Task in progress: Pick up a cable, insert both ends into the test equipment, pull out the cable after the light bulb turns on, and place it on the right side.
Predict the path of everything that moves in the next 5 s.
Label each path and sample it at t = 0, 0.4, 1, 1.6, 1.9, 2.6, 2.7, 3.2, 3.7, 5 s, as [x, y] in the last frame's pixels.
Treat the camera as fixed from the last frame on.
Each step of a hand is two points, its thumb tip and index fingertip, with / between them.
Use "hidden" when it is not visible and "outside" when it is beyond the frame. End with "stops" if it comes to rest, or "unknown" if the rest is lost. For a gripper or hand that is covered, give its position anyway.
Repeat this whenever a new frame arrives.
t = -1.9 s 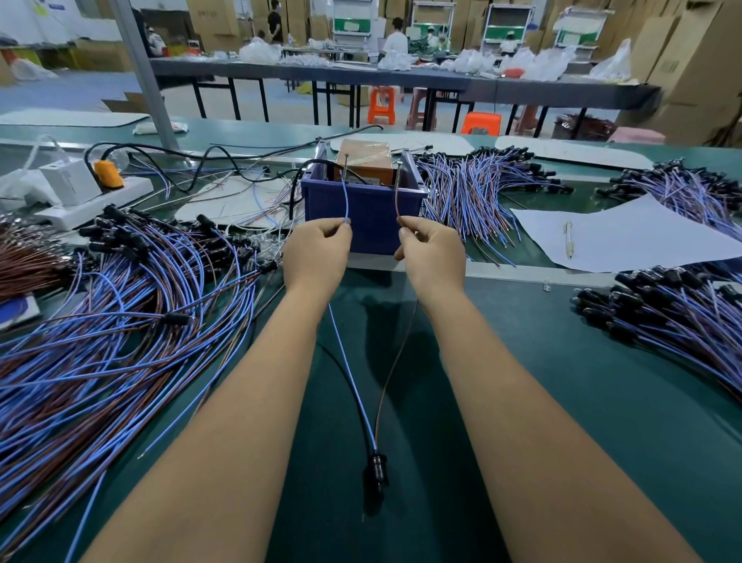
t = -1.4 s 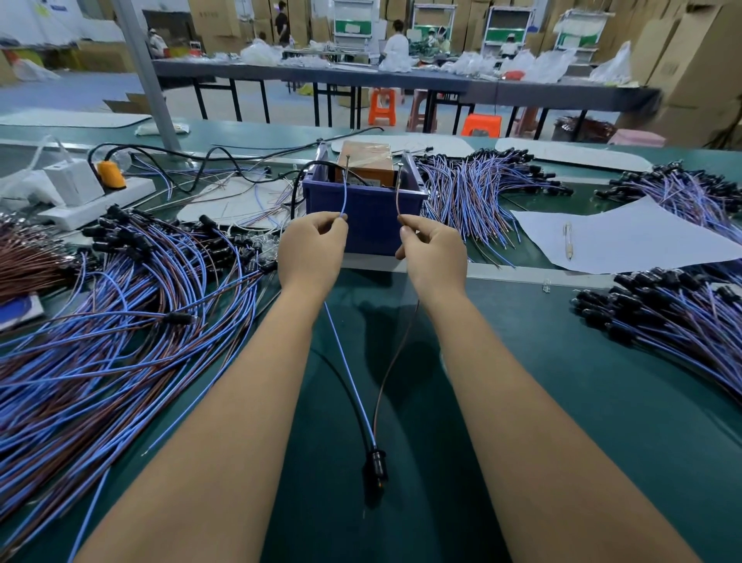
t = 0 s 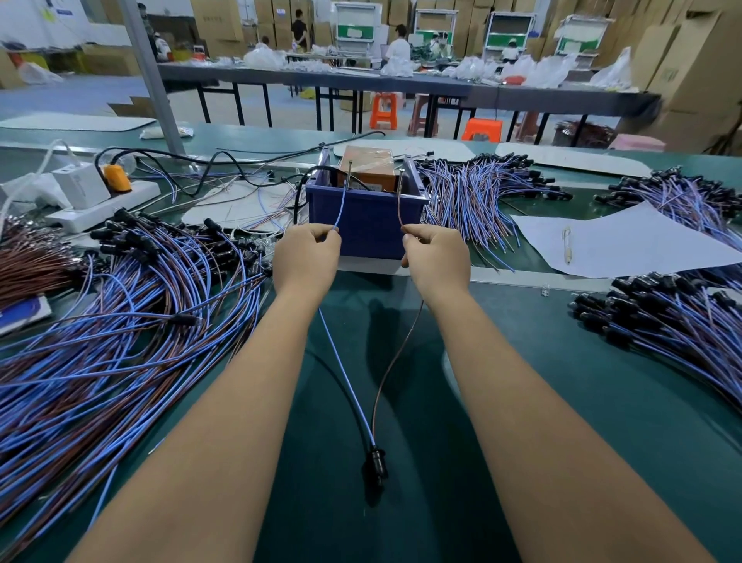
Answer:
blue and brown cable with black bulb socket: [337, 353] [337, 352] [335, 358] [335, 354] [336, 354] [335, 347] [335, 347] [337, 388] [341, 381] [349, 354]
left hand: [332, 231]/[341, 245] [337, 228]/[349, 236] [333, 233]/[342, 240] [332, 228]/[342, 232] [333, 225]/[343, 228] [334, 220]/[346, 233] [331, 222]/[346, 230] [344, 260]/[352, 266] [363, 254]/[374, 249] [330, 240]/[331, 229]
right hand: [412, 233]/[399, 225] [406, 233]/[393, 224] [406, 237]/[394, 230] [402, 230]/[389, 219] [405, 232]/[393, 220] [404, 229]/[391, 219] [404, 232]/[392, 222] [404, 257]/[395, 251] [377, 275]/[371, 265] [421, 247]/[412, 238]

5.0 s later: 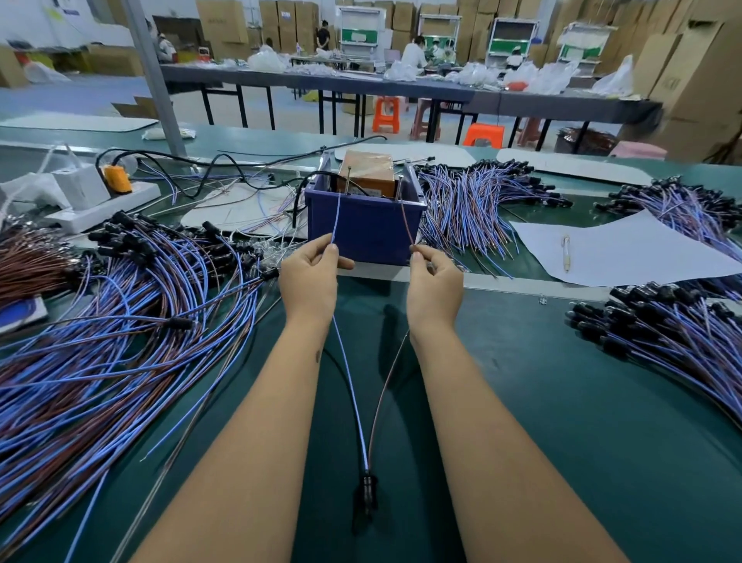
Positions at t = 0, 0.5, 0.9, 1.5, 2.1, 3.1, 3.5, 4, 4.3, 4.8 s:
blue and brown cable with black bulb socket: [345, 360] [344, 362] [342, 368] [341, 365] [340, 365] [331, 356] stops
left hand: [328, 245]/[330, 234] [332, 241]/[333, 232] [332, 245]/[336, 235] [320, 241]/[322, 231] [327, 244]/[331, 232] [318, 241]/[331, 231] [321, 239]/[335, 234] [325, 232]/[336, 220] [313, 234]/[327, 223] [321, 233]/[331, 224]
right hand: [419, 254]/[410, 244] [403, 251]/[397, 239] [399, 253]/[393, 241] [398, 254]/[392, 242] [409, 250]/[402, 240] [402, 240]/[392, 236] [400, 240]/[391, 236] [398, 240]/[389, 233] [400, 240]/[391, 236] [403, 241]/[395, 238]

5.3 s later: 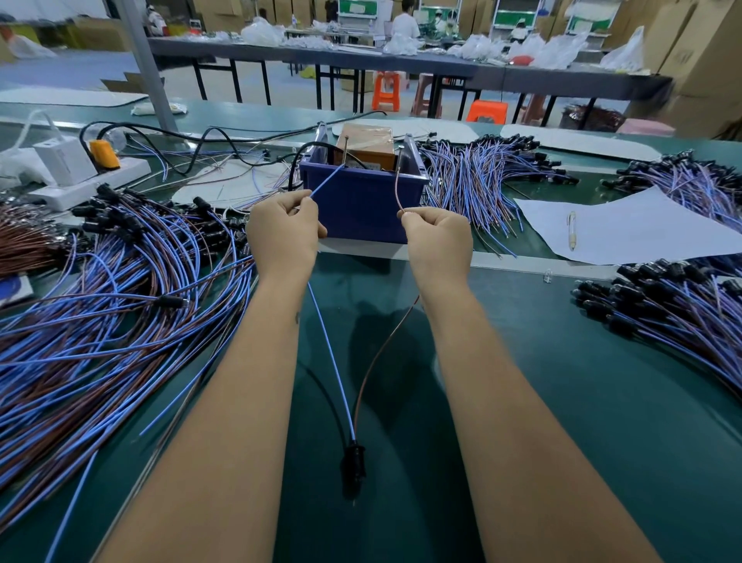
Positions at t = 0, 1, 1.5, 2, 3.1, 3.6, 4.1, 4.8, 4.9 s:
blue and brown cable with black bulb socket: [327, 334] [326, 334] [327, 334] [357, 373] [509, 335] outside hidden hidden hidden
left hand: [305, 202]/[315, 191] [304, 207]/[315, 197] [308, 210]/[320, 200] [382, 264]/[396, 282] [475, 341]/[476, 346] outside [585, 388]/[623, 406] [273, 278]/[276, 255] [251, 279]/[239, 251]
right hand: [405, 215]/[390, 218] [397, 213]/[389, 207] [405, 215]/[396, 208] [396, 275]/[395, 242] [585, 289]/[556, 309] outside [603, 305]/[612, 264] [370, 307]/[351, 303] [370, 305]/[349, 303]

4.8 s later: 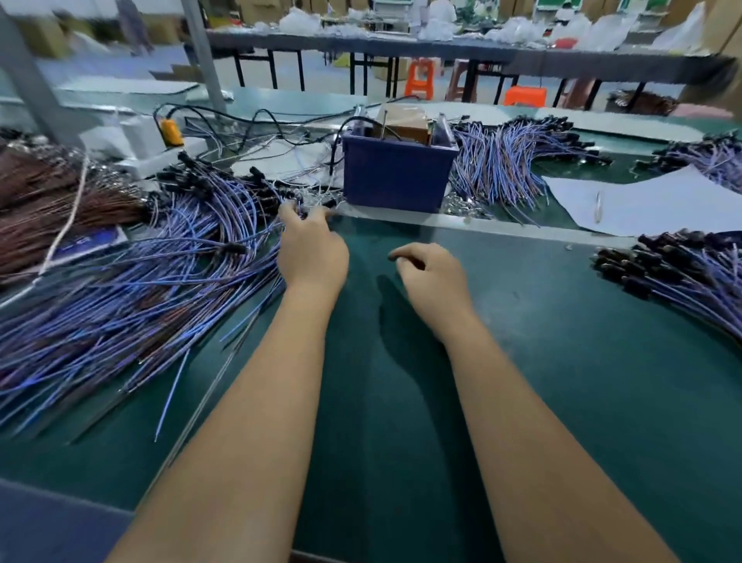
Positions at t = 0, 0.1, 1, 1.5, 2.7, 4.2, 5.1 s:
blue and brown cable with black bulb socket: hidden hidden [271, 285] [379, 221] [421, 292] [384, 266] [382, 266]
left hand: [319, 234]/[321, 216] [300, 235]/[290, 212] [315, 217]/[305, 235] [449, 244]/[458, 273] [422, 252]/[433, 256] [365, 218]/[375, 218] [365, 215]/[374, 215]
right hand: [401, 261]/[385, 257] [402, 259]/[384, 257] [403, 257]/[385, 257] [455, 211]/[413, 219] [419, 242]/[408, 237] [428, 224]/[422, 230] [438, 226]/[427, 235]

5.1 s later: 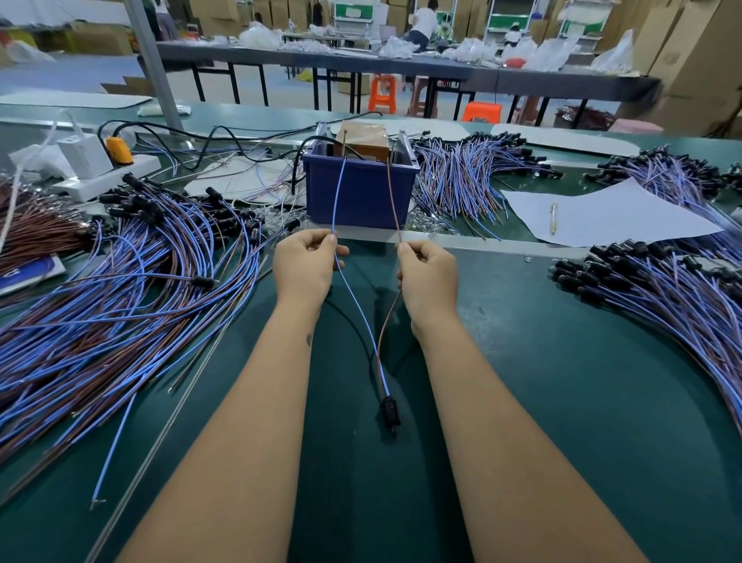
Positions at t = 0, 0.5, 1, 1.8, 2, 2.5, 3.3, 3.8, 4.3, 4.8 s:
blue and brown cable with black bulb socket: [348, 287] [350, 286] [351, 286] [351, 286] [352, 287] [372, 305] [387, 241] [483, 282] [730, 387] outside
left hand: [328, 236]/[337, 235] [323, 233]/[331, 232] [323, 232]/[332, 230] [321, 232]/[329, 229] [324, 232]/[333, 231] [365, 235]/[372, 238] [339, 240]/[329, 241] [447, 320]/[456, 326] [676, 402]/[698, 400] [604, 370]/[656, 371]
right hand: [403, 244]/[392, 254] [404, 246]/[392, 256] [410, 246]/[397, 257] [411, 245]/[398, 255] [409, 244]/[396, 252] [367, 256]/[361, 243] [432, 234]/[417, 233] [493, 253]/[480, 270] [658, 293]/[660, 305] [671, 300]/[677, 290]

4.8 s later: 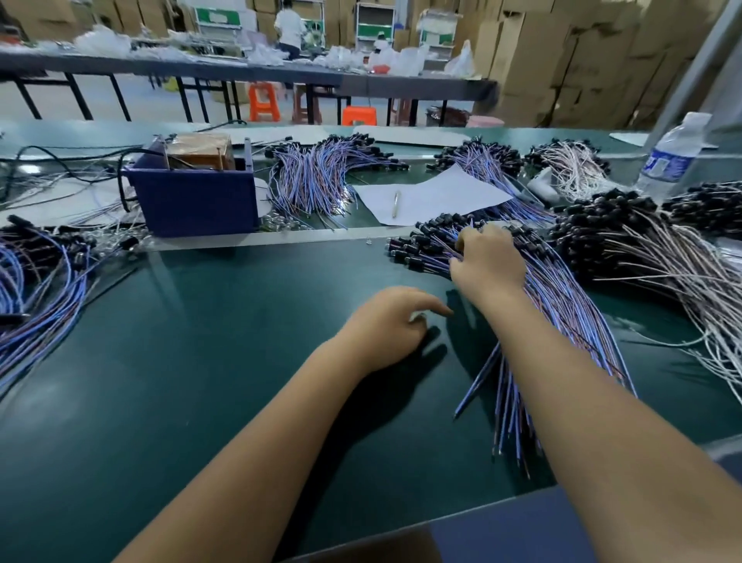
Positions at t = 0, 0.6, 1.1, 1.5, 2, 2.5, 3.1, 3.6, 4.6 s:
blue and brown cable with black bulb socket: [501, 319] [487, 306] stops
blue and brown cable with black bulb socket: hidden hidden hidden hidden [59, 352] [148, 265] [231, 294] [224, 295] [190, 334]
left hand: [412, 318]/[447, 310] [155, 289]/[172, 272] [104, 288]/[96, 270] [103, 295]/[102, 281] [101, 284]/[100, 285] [189, 244]/[204, 266] [231, 270]/[223, 276] [229, 276]/[229, 278] [130, 247]/[148, 239]
right hand: [462, 254]/[467, 246] [198, 288]/[197, 281] [200, 295]/[194, 291] [196, 294]/[192, 293] [196, 293]/[191, 293] [233, 248]/[211, 249] [238, 248]/[229, 247] [225, 257]/[222, 260] [268, 241]/[262, 235]

